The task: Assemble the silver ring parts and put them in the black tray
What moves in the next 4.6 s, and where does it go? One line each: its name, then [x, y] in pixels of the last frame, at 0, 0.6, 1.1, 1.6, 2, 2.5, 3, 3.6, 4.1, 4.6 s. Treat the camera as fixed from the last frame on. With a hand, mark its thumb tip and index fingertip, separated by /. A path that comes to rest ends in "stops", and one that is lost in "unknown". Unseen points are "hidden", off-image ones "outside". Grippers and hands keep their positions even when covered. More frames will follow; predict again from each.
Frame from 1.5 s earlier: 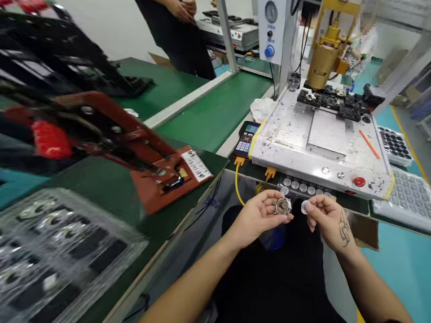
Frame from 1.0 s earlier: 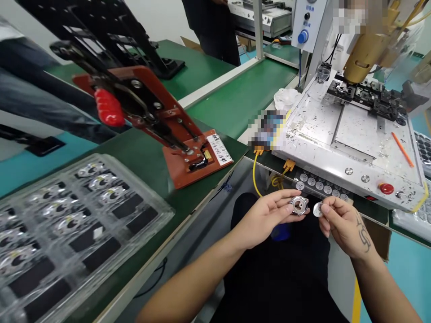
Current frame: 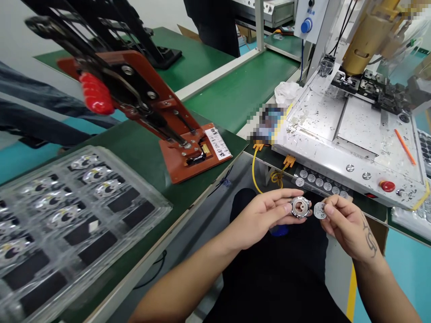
silver ring case: [300, 207] [300, 207] [299, 210] [300, 210] [295, 208] [285, 201] [280, 204] [280, 204] [262, 206] [219, 150]
round silver disc: [320, 210] [311, 209] [302, 211] [301, 212] [295, 207] [287, 200] [282, 202] [283, 202] [267, 201] [225, 149]
left hand: [297, 206]/[305, 194] [301, 208]/[308, 194] [301, 210]/[309, 196] [302, 214]/[310, 198] [296, 212]/[303, 186] [286, 205]/[288, 199] [282, 209]/[283, 203] [281, 209]/[285, 206] [264, 205]/[268, 196] unknown
right hand: [324, 205]/[327, 215] [315, 204]/[318, 215] [307, 207]/[311, 216] [305, 208]/[310, 216] [299, 210]/[296, 206] [287, 202]/[288, 196] [284, 204]/[286, 200] [284, 205]/[286, 202] [271, 210]/[254, 194] [219, 161]/[221, 143]

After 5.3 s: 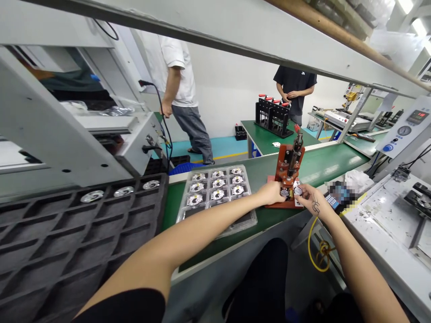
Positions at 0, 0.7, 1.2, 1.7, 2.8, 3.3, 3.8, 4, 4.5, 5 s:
silver ring case: [298, 189] [285, 196] stops
silver ring case: [284, 192] [246, 186] [256, 197] [277, 216] [271, 229] [31, 208] [39, 210] [39, 210] [39, 210] hidden
silver ring case: [238, 189] [238, 189] [238, 189] [238, 189] [238, 189] [238, 189] [238, 189] [238, 189] [252, 187] [390, 267]
red-handled press lever: [298, 129] [298, 129] [297, 161] [300, 164] stops
left hand: [286, 198]/[289, 193] [250, 192]/[250, 185] [256, 206]/[260, 194] [272, 224]/[279, 207] [267, 231]/[264, 226] [72, 194]/[63, 187] [168, 189]/[171, 190] [230, 192]/[229, 194] [259, 191]/[257, 192] [387, 269]/[391, 272]
right hand: [295, 195]/[295, 190] [295, 173]/[300, 180] [306, 159]/[290, 165] [296, 203]/[289, 198] [283, 234]/[279, 229] unknown

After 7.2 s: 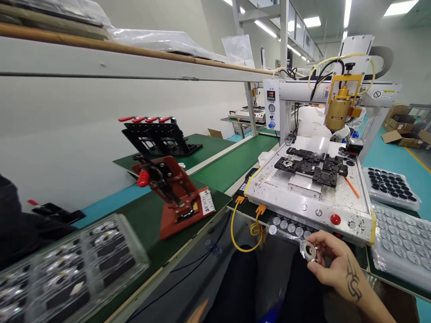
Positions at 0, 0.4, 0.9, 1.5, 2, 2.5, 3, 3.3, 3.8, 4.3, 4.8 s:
silver ring case: [308, 250] [309, 207] [310, 184] [287, 159] [279, 160] stops
silver ring case: [288, 163] [288, 163] [284, 159] [278, 146] [249, 158] [241, 175] [252, 225] [267, 238] [269, 237] stops
left hand: [247, 299]/[255, 250] [279, 171]/[283, 162] [286, 170]/[291, 163] [281, 152]/[284, 145] [254, 166]/[257, 156] [244, 187]/[247, 171] [253, 238]/[256, 221] [266, 253]/[270, 237] [269, 249]/[272, 235] [269, 252]/[271, 239] [270, 252]/[271, 239]
right hand: [307, 264]/[304, 244] [311, 217]/[313, 206] [314, 196]/[320, 186] [292, 166]/[297, 162] [285, 166]/[289, 166] [295, 162]/[295, 160] [358, 227]/[377, 233] [285, 237]/[280, 234] [278, 241]/[273, 241] [281, 246]/[278, 235] [273, 257]/[270, 259]

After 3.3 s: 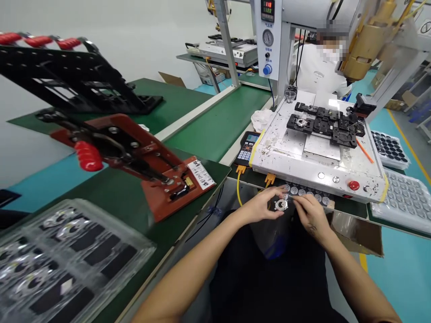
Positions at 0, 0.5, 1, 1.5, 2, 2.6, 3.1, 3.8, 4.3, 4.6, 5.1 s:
silver ring case: [281, 205] [282, 203] [281, 206] [283, 205] [286, 209] [274, 217] [272, 220] [272, 221] stops
round silver disc: hidden hidden hidden hidden [308, 210] [300, 215] [295, 220] stops
left hand: [281, 216]/[283, 203] [282, 213]/[283, 201] [283, 215]/[283, 204] [284, 215]/[283, 204] [289, 218]/[286, 203] [280, 229]/[280, 206] [271, 220]/[279, 206] [271, 222]/[279, 208] stops
right hand: [300, 202]/[294, 199] [287, 204]/[281, 204] [292, 209]/[289, 200] [285, 218]/[281, 219] [307, 208]/[307, 206] [301, 210]/[305, 216] [297, 214]/[303, 223] [295, 216]/[301, 225] [300, 215]/[305, 224] stops

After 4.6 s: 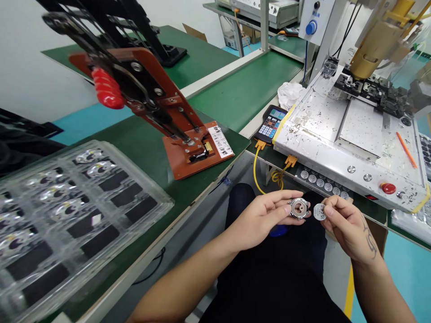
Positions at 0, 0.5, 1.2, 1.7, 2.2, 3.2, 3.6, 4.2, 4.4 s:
round silver disc: [320, 212] [317, 212] [317, 211] [315, 212] [314, 211] [304, 211] [303, 212] [301, 210] [299, 208]
left hand: [298, 208]/[305, 195] [299, 208]/[306, 195] [300, 208]/[307, 195] [301, 209]/[308, 196] [302, 209]/[308, 196] [304, 212]/[310, 197] [303, 211]/[310, 197] [300, 214]/[306, 191] [300, 211]/[302, 180]
right hand: [325, 206]/[327, 217] [323, 206]/[325, 217] [323, 206]/[324, 216] [320, 207]/[322, 217] [320, 206]/[321, 216] [309, 209]/[313, 217] [308, 208]/[312, 216] [304, 209]/[303, 203] [302, 205]/[300, 203]

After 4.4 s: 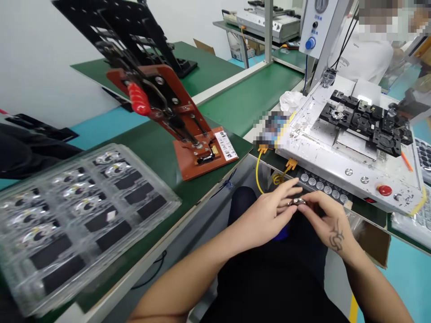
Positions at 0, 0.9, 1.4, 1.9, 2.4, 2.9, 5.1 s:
silver ring case: [205, 157] [205, 157] [205, 157] [205, 157] [205, 157] hidden [69, 180]
silver ring case: [296, 202] [285, 197] [285, 198] [284, 199] [276, 198] [230, 165] [146, 164]
round silver disc: [298, 207] [288, 196] [289, 197] [289, 198] [282, 195] [243, 162] hidden
red-handled press lever: [139, 99] [139, 99] [139, 99] [139, 99] [139, 99] [133, 88] outside
left hand: [298, 210]/[300, 181] [291, 201]/[288, 196] [292, 203]/[288, 200] [290, 202]/[287, 203] [283, 198]/[281, 199] [151, 102]/[159, 126] [72, 193]/[77, 170]
right hand: [300, 205]/[298, 202] [291, 196]/[290, 197] [292, 198]/[293, 198] [291, 198]/[293, 200] [284, 204]/[282, 182] [246, 172]/[239, 156] unknown

